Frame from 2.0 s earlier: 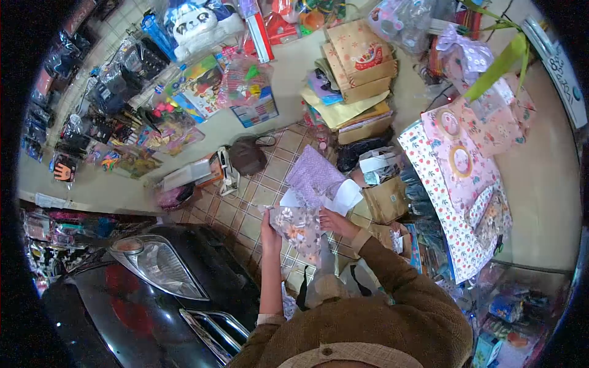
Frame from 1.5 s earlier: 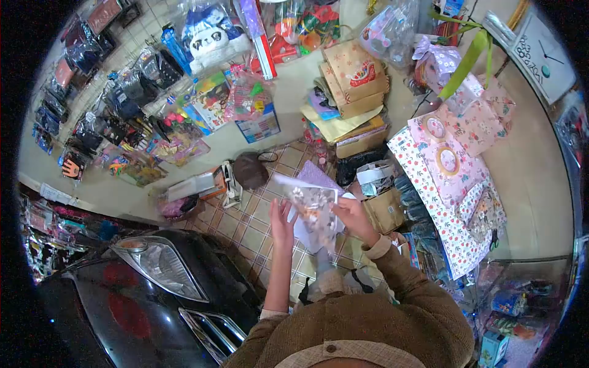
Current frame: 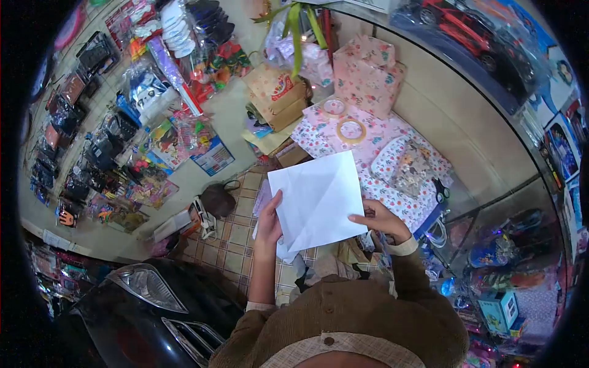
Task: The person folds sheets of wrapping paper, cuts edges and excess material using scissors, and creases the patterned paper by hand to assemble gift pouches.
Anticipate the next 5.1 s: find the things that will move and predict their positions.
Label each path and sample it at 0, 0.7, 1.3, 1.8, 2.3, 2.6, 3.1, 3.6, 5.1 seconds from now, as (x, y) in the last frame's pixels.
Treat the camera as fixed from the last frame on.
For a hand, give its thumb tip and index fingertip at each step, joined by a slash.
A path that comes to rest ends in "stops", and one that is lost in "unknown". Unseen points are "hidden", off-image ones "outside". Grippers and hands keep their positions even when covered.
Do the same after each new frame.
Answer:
grey floral wrapping paper sheet: (318, 201) (388, 224) (393, 202) (370, 196) (361, 180) (358, 181) (363, 183) (365, 187) (341, 179)
left hand: (279, 193)/(292, 188) (336, 197)/(357, 190) (383, 205)/(376, 193) (360, 207)/(358, 188) (349, 178)/(349, 174) (345, 176)/(348, 182) (349, 176)/(343, 189) (351, 177)/(346, 190) (326, 165)/(330, 177)
right hand: (351, 217)/(346, 209) (417, 213)/(408, 203) (419, 228)/(409, 214) (392, 187)/(384, 180) (370, 168)/(367, 171) (370, 171)/(369, 175) (375, 174)/(382, 182) (381, 179)/(378, 182) (359, 179)/(358, 181)

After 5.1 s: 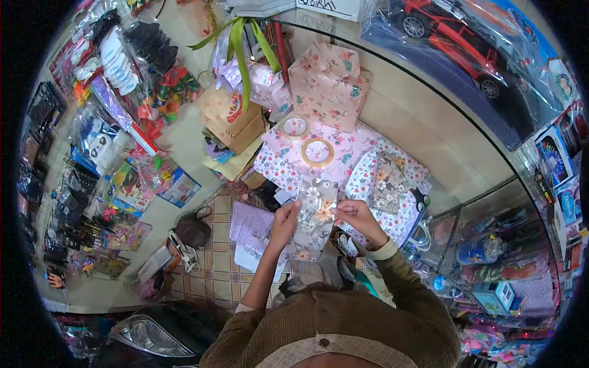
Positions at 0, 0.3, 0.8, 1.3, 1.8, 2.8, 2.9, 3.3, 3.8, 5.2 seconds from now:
grey floral wrapping paper sheet: (316, 215) (312, 210) (289, 206) (275, 198) (295, 203) (335, 238) (345, 236) (360, 206) (364, 215) (362, 203)
grey floral wrapping paper offcut: (388, 183) (388, 183) (390, 171) (375, 179) (367, 164) (364, 171) stops
white paper strip: (356, 167) (356, 167) (356, 167) (346, 159) (357, 144) (359, 135) stops
left hand: (297, 203)/(303, 214) (294, 196)/(298, 207) (272, 192)/(282, 199) (261, 184)/(270, 190) (279, 193)/(286, 200) (326, 227)/(325, 234) (336, 224)/(330, 233) (359, 200)/(356, 192) (355, 208)/(352, 208) (338, 218)/(325, 206)
right hand: (335, 213)/(334, 214) (363, 196)/(363, 191) (362, 206)/(365, 181) (367, 214)/(365, 182) (360, 188)/(365, 170) (363, 211)/(356, 200) (366, 223)/(358, 208) (384, 200)/(382, 176) (387, 203)/(387, 191) (372, 221)/(365, 207)

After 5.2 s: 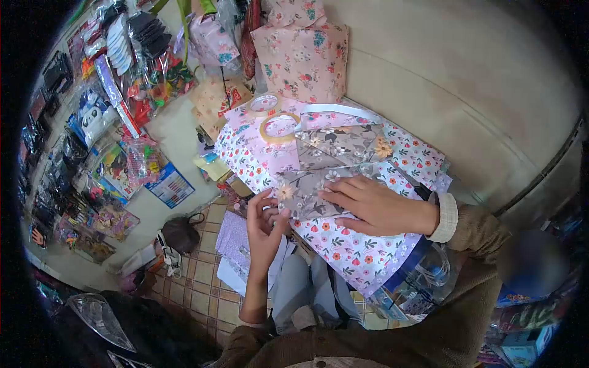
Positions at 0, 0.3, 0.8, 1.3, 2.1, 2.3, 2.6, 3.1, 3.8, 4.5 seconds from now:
grey floral wrapping paper sheet: (327, 190) (343, 207) (340, 201) (334, 199) (339, 200) (341, 196) (347, 198) (350, 197) (352, 203) (430, 242)
left hand: (288, 213)/(270, 191) (300, 222)/(296, 202) (295, 209)/(283, 184) (296, 217)/(274, 182) (298, 211)/(300, 195) (300, 207)/(303, 191) (299, 206)/(292, 185) (366, 254)/(371, 220) (364, 259)/(373, 232) (420, 296)/(433, 273)
right hand: (343, 221)/(330, 196) (350, 241)/(339, 214) (345, 248)/(332, 207) (353, 230)/(344, 191) (363, 196)/(369, 197) (366, 195)/(372, 196) (367, 195)/(380, 191) (371, 195)/(382, 183) (381, 200)/(393, 186) (436, 295)/(446, 275)

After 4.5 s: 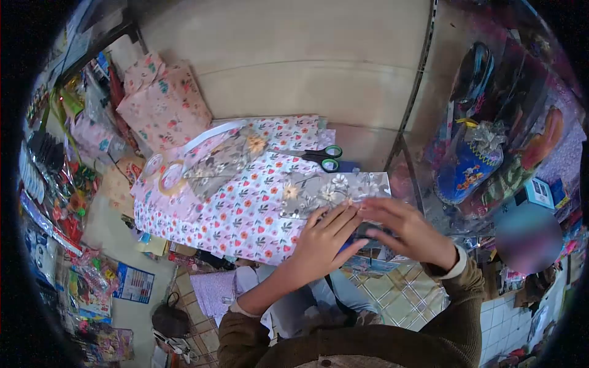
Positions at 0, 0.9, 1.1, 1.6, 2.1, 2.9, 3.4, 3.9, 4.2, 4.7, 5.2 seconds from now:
grey floral wrapping paper sheet: (335, 193) (341, 192) (342, 191) (341, 192) (341, 189) (347, 189) stops
left hand: (362, 243)/(359, 217) (361, 243)/(362, 210) (360, 243)/(360, 214) (360, 241)/(361, 214) (354, 235)/(352, 199) (358, 236)/(359, 205) stops
right hand: (375, 232)/(369, 211) (381, 237)/(370, 215) (382, 236)/(371, 214) (372, 242)/(368, 213) (366, 245)/(362, 215) (371, 251)/(362, 217) (404, 260)/(406, 246) (417, 245)/(419, 227) (412, 242)/(415, 218) (407, 243)/(411, 217) (414, 248)/(416, 209)

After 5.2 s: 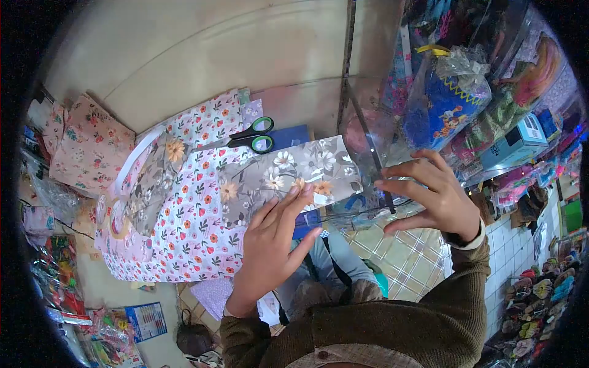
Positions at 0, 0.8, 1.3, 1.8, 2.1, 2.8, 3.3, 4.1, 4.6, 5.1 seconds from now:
right hand: (394, 230)/(386, 183) (365, 227)/(359, 188) (387, 215)/(382, 172) (386, 216)/(374, 191) (384, 219)/(377, 194) (367, 225)/(357, 198) (353, 237)/(336, 208) (351, 224)/(336, 208) (349, 224)/(338, 207) (344, 230)/(334, 209)

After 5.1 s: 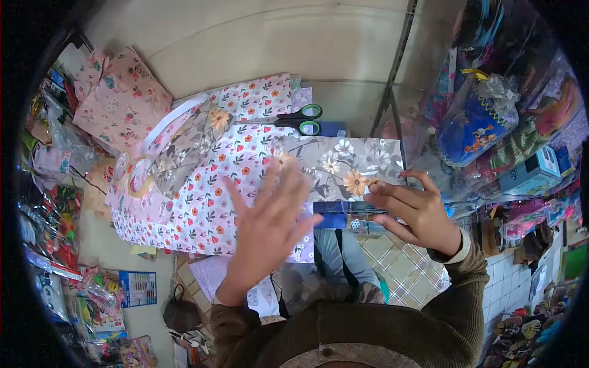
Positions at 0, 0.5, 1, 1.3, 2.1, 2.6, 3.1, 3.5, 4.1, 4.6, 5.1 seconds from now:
grey floral wrapping paper sheet: (337, 168) (339, 168) (339, 169) (338, 170) (342, 168) (288, 145) (302, 166) (271, 191) (257, 226) (224, 233) (167, 264)
black and green scissors: (293, 121) (293, 121) (293, 121) (293, 121) (293, 121) (293, 121) (293, 121) (293, 121) (285, 123) (303, 163) (263, 296)
left hand: (313, 218)/(305, 177) (330, 230)/(332, 197) (329, 230)/(334, 199) (321, 227)/(323, 197) (311, 201)/(318, 186) (264, 186)/(272, 159) (296, 222)/(291, 186) (269, 237)/(245, 188) (260, 268)/(226, 224) (240, 268)/(198, 237) (201, 290)/(157, 279)
right hand: (378, 220)/(372, 198) (379, 221)/(370, 200) (408, 208)/(406, 203) (403, 209)/(409, 206) (402, 189)/(403, 167) (397, 197)/(401, 130) (371, 226)/(345, 196) (369, 181)/(353, 157) (308, 129)/(295, 115) (341, 197)/(329, 161) (294, 329)/(262, 292)

